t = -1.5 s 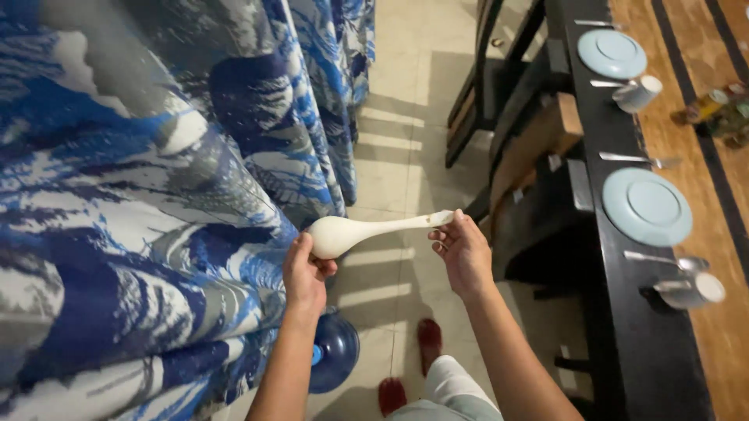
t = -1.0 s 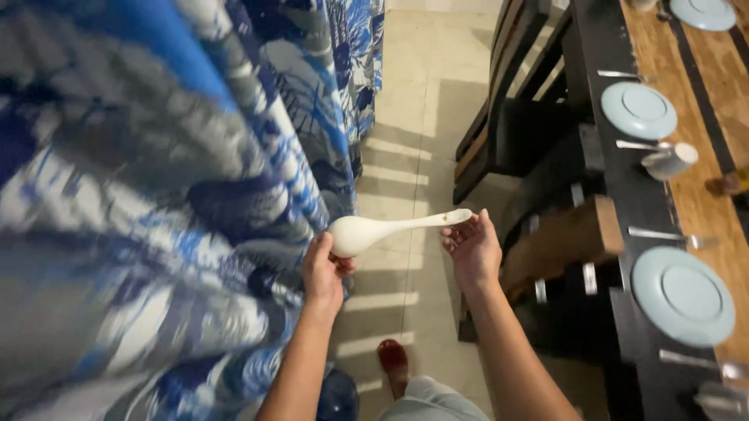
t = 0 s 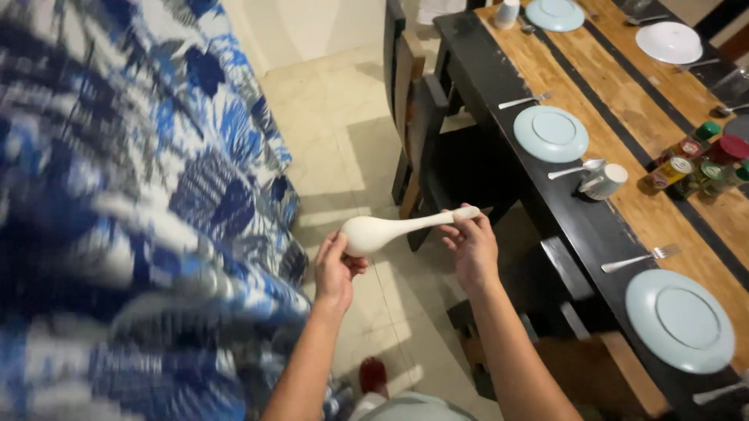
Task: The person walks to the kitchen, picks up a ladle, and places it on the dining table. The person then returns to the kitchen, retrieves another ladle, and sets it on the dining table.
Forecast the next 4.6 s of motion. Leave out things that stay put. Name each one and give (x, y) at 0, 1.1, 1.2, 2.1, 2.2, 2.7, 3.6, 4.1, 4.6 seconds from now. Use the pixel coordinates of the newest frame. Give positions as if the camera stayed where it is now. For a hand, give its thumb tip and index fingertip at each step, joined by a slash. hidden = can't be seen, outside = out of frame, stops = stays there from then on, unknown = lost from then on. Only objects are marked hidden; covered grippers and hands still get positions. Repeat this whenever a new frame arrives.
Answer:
cream plastic ladle: (396, 228) (517, 146) (530, 148) (603, 162) (621, 164) (650, 154) (713, 155) (689, 114) (664, 110)
left hand: (339, 237)/(347, 233) (460, 134)/(473, 136) (474, 136)/(486, 138) (551, 156)/(569, 165) (561, 157)/(579, 167) (585, 147)/(601, 160) (631, 173)/(639, 173) (633, 143)/(651, 126) (629, 132)/(642, 117)
right hand: (462, 219)/(463, 208) (538, 159)/(555, 160) (542, 157)/(561, 159) (618, 141)/(625, 151) (638, 145)/(644, 152) (671, 145)/(683, 148) (680, 143)/(736, 159) (654, 126)/(700, 135) (627, 142)/(650, 145)

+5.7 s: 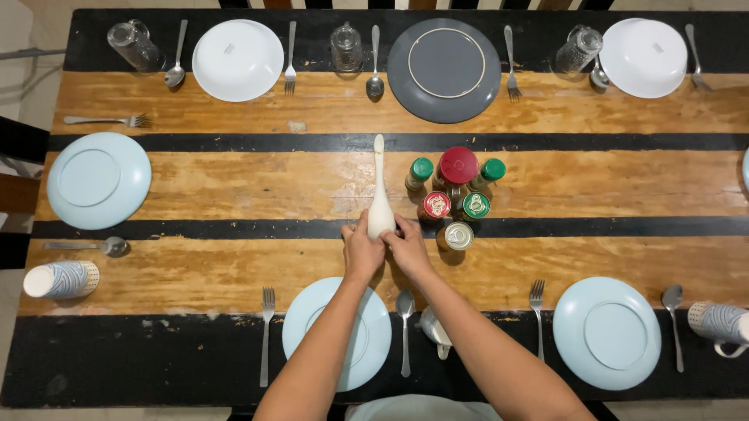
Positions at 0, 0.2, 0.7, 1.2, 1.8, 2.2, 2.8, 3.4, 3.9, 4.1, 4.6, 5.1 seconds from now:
left hand: (384, 233)/(363, 209) (386, 232)/(362, 208) (365, 241)/(364, 214) (369, 245)/(365, 213) (366, 251)/(360, 215) (371, 257)/(367, 224) (447, 272)/(454, 244) (670, 381)/(720, 364) outside outside outside outside
right hand: (384, 232)/(397, 215) (387, 231)/(395, 216) (397, 246)/(396, 217) (396, 244)/(397, 216) (394, 246)/(401, 218) (422, 305)/(417, 290) unknown

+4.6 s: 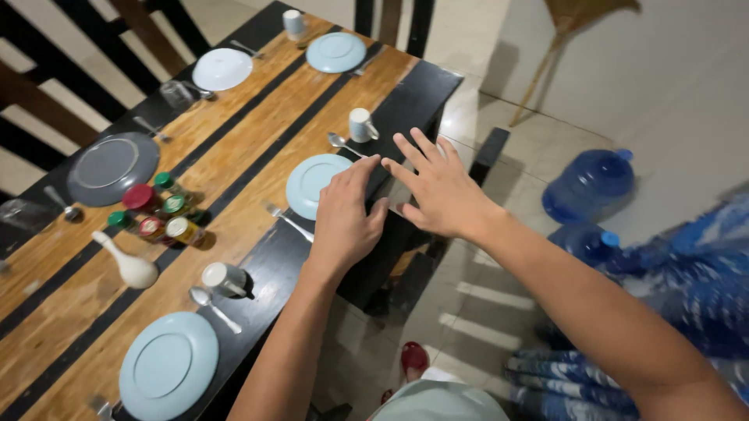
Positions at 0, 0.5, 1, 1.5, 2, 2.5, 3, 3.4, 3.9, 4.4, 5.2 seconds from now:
left hand: (384, 204)/(376, 158) (474, 230)/(478, 187) (574, 187)/(576, 154) (621, 150)/(623, 127) (653, 69)/(662, 46) (596, 40)/(599, 24) (538, 5)/outside outside outside outside outside
right hand: (402, 210)/(387, 160) (490, 217)/(490, 165) (620, 192)/(633, 152) (668, 168)/(688, 138) (658, 104)/(678, 80) (625, 57)/(635, 35) (576, 9)/outside outside outside outside outside

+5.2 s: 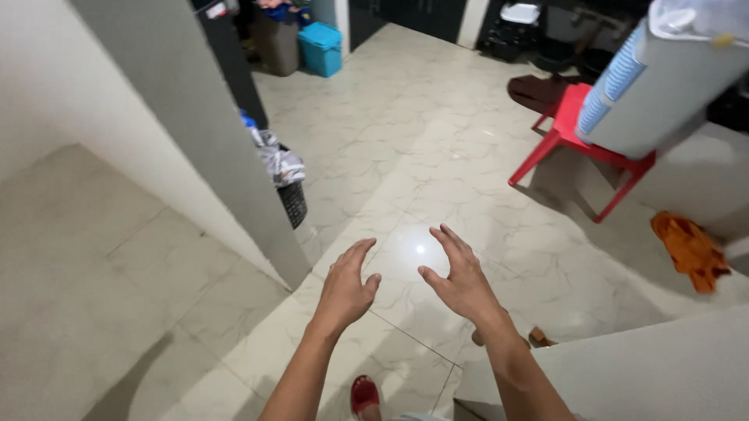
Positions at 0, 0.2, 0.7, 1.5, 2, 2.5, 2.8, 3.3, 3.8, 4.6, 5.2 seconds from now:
left hand: (378, 277)/(372, 239) (383, 248)/(380, 212) (426, 187)/(429, 157) (504, 115)/(518, 92) (490, 72)/(506, 52) (506, 61)/(520, 42) (530, 39)/(540, 19) (517, 23)/(522, 6) outside outside outside
right hand: (421, 269)/(433, 230) (426, 248)/(442, 214) (465, 197)/(483, 172) (534, 135)/(561, 121) (519, 98)/(547, 86) (536, 79)/(561, 67) (567, 55)/(588, 43) (553, 36)/(569, 23) outside outside outside

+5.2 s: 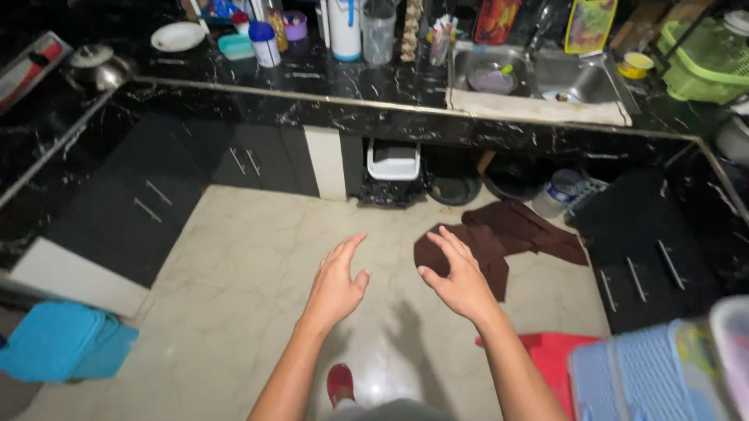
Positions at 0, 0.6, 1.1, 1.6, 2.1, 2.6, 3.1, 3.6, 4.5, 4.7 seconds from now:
left hand: (366, 272)/(362, 233) (306, 180)/(307, 151) (320, 124)/(317, 97) (343, 82)/(340, 59) (344, 51)/(346, 32) (361, 22)/(365, 5) outside outside outside outside
right hand: (422, 271)/(430, 234) (355, 181)/(368, 155) (361, 125)/(370, 103) (377, 88)/(384, 70) (375, 58)/(384, 43) (381, 30)/(387, 18) (419, 11)/(420, 6) (426, 11)/(427, 3) outside outside

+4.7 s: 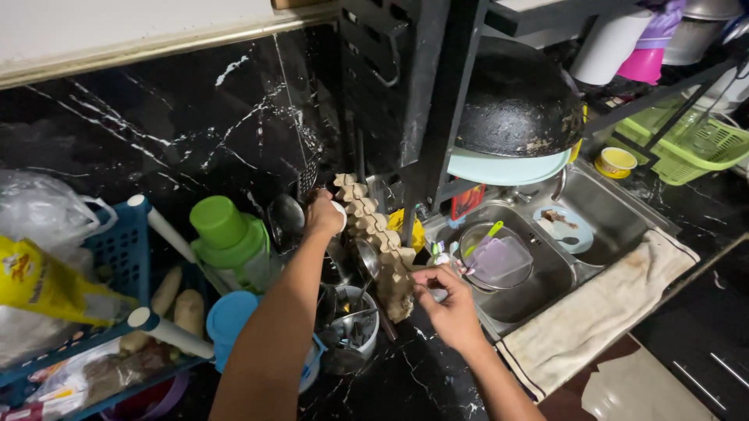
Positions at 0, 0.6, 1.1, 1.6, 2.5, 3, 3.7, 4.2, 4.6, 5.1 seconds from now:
white plastic ladle: (339, 215) (345, 200) (346, 196) (360, 279) outside outside outside hidden hidden hidden
left hand: (339, 211)/(330, 193) (335, 199)/(345, 183) (333, 193)/(346, 175) (342, 273)/(356, 253) outside/(438, 417) outside unknown
right hand: (417, 290)/(414, 277) (417, 299)/(414, 286) (424, 304)/(418, 289) (425, 328)/(419, 314) outside/(433, 409) outside outside outside outside unknown

